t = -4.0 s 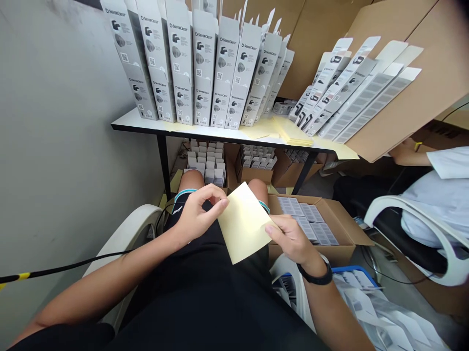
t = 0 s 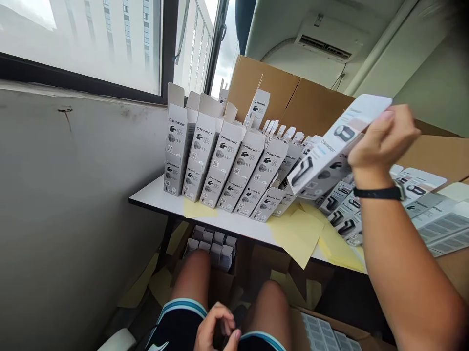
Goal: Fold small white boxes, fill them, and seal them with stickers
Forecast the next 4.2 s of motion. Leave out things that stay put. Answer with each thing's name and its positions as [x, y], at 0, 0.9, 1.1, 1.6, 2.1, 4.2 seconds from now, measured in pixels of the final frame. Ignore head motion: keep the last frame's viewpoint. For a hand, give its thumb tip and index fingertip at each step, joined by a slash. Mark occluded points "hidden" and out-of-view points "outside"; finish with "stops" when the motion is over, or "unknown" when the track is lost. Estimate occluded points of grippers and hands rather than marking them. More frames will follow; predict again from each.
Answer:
small white SilverCrest box: [331, 151] outside outside outside outside outside

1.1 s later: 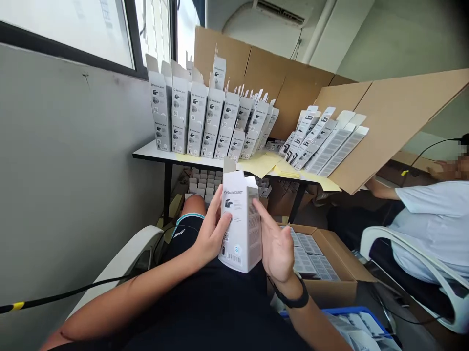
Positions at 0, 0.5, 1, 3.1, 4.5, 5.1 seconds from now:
small white SilverCrest box: [241, 222] [239, 234] [243, 227] [233, 217] [240, 231] [240, 237]
left hand: [230, 214]/[224, 187] [248, 302]/[258, 219] [249, 270]/[251, 220] [244, 261]/[239, 208] [247, 277]/[248, 233] [239, 247]/[233, 198]
right hand: [287, 226]/[252, 201] [289, 219]/[257, 193] [284, 219]/[262, 199] [242, 257]/[246, 251] [276, 238]/[288, 196] [247, 245]/[260, 199]

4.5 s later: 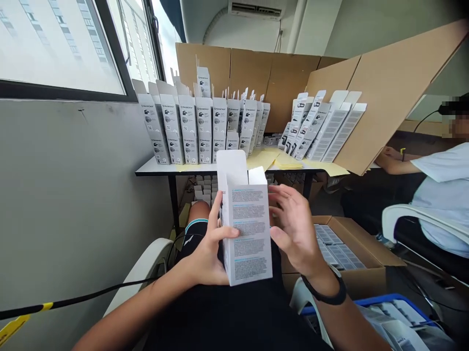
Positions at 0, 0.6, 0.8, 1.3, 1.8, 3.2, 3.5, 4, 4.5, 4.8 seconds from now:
small white SilverCrest box: [246, 232] [245, 238] [243, 243] [244, 267] [246, 280] stops
left hand: [250, 277]/[241, 233] [239, 248]/[225, 201] [238, 252]/[233, 215] [241, 250]/[244, 227] [248, 264]/[259, 241] [250, 265]/[250, 253] [248, 264]/[241, 248] [252, 265]/[251, 246] [249, 252]/[253, 244] [247, 251]/[258, 245]
right hand: [270, 234]/[276, 190] [245, 245]/[252, 198] [243, 252]/[244, 218] [240, 262]/[235, 226] [244, 274]/[259, 220] [263, 224]/[245, 233] [258, 248]/[245, 234] [258, 261]/[249, 243] [259, 255]/[249, 244] [261, 253]/[248, 244]

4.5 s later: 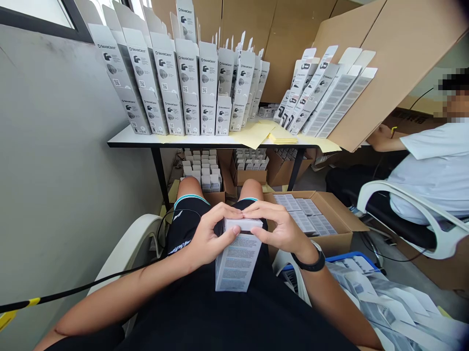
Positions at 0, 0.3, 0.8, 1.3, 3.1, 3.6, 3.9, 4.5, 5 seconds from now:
small white SilverCrest box: [237, 254] [237, 255] [237, 256] [237, 253] [310, 199] stops
small white SilverCrest box: [223, 117] [223, 117] [223, 117] [223, 117] [223, 117] [223, 117] [223, 117] [228, 109] [229, 132]
left hand: [240, 227]/[244, 219] [237, 226]/[250, 220] [244, 238]/[252, 223] [242, 236]/[245, 216] unknown
right hand: [249, 229]/[240, 219] [252, 227]/[239, 219] [255, 231]/[237, 221] [248, 233]/[235, 216] [304, 201]/[311, 202] [310, 175]/[328, 173] [288, 127]/[290, 119] [232, 102]/[238, 106] [233, 140]/[231, 129]

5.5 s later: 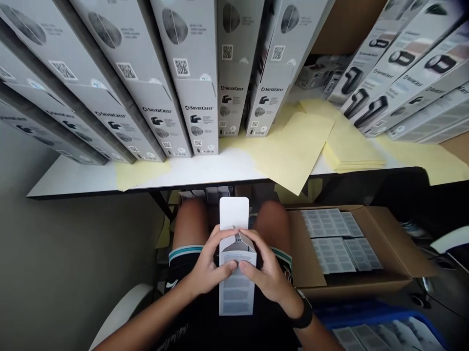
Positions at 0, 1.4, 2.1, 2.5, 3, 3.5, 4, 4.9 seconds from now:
yellow sticker sheet: [297, 149] [297, 149] [297, 149] [297, 149] [297, 149] [297, 149] [297, 149] [289, 267]
small white SilverCrest box: [237, 276] [233, 299] [230, 302] [229, 304] [222, 261] [237, 182] [232, 154] [235, 155]
left hand: [237, 264]/[238, 230] [232, 283]/[225, 251] [224, 267]/[230, 265] [225, 284]/[232, 269] [215, 261]/[211, 236] [236, 221]/[229, 190] [234, 182]/[233, 163] [263, 276]/[279, 262]
right hand: [240, 261]/[238, 232] [235, 271]/[227, 253] [235, 268]/[222, 258] [234, 284]/[223, 263] [236, 282]/[238, 237] [258, 187]/[250, 165] [289, 190]/[278, 167] outside

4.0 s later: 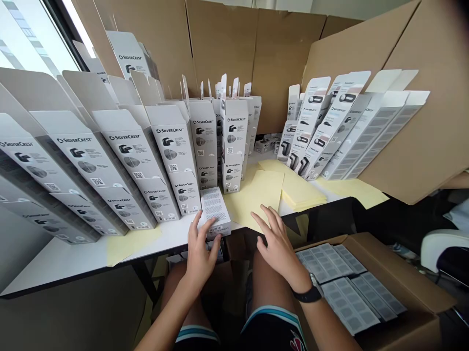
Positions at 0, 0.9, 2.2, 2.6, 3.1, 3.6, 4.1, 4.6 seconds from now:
yellow sticker sheet: [262, 193] [284, 326] outside hidden hidden hidden hidden hidden
left hand: [218, 237]/[214, 220] [250, 329]/[268, 315] unknown
right hand: [263, 235]/[250, 217] outside unknown

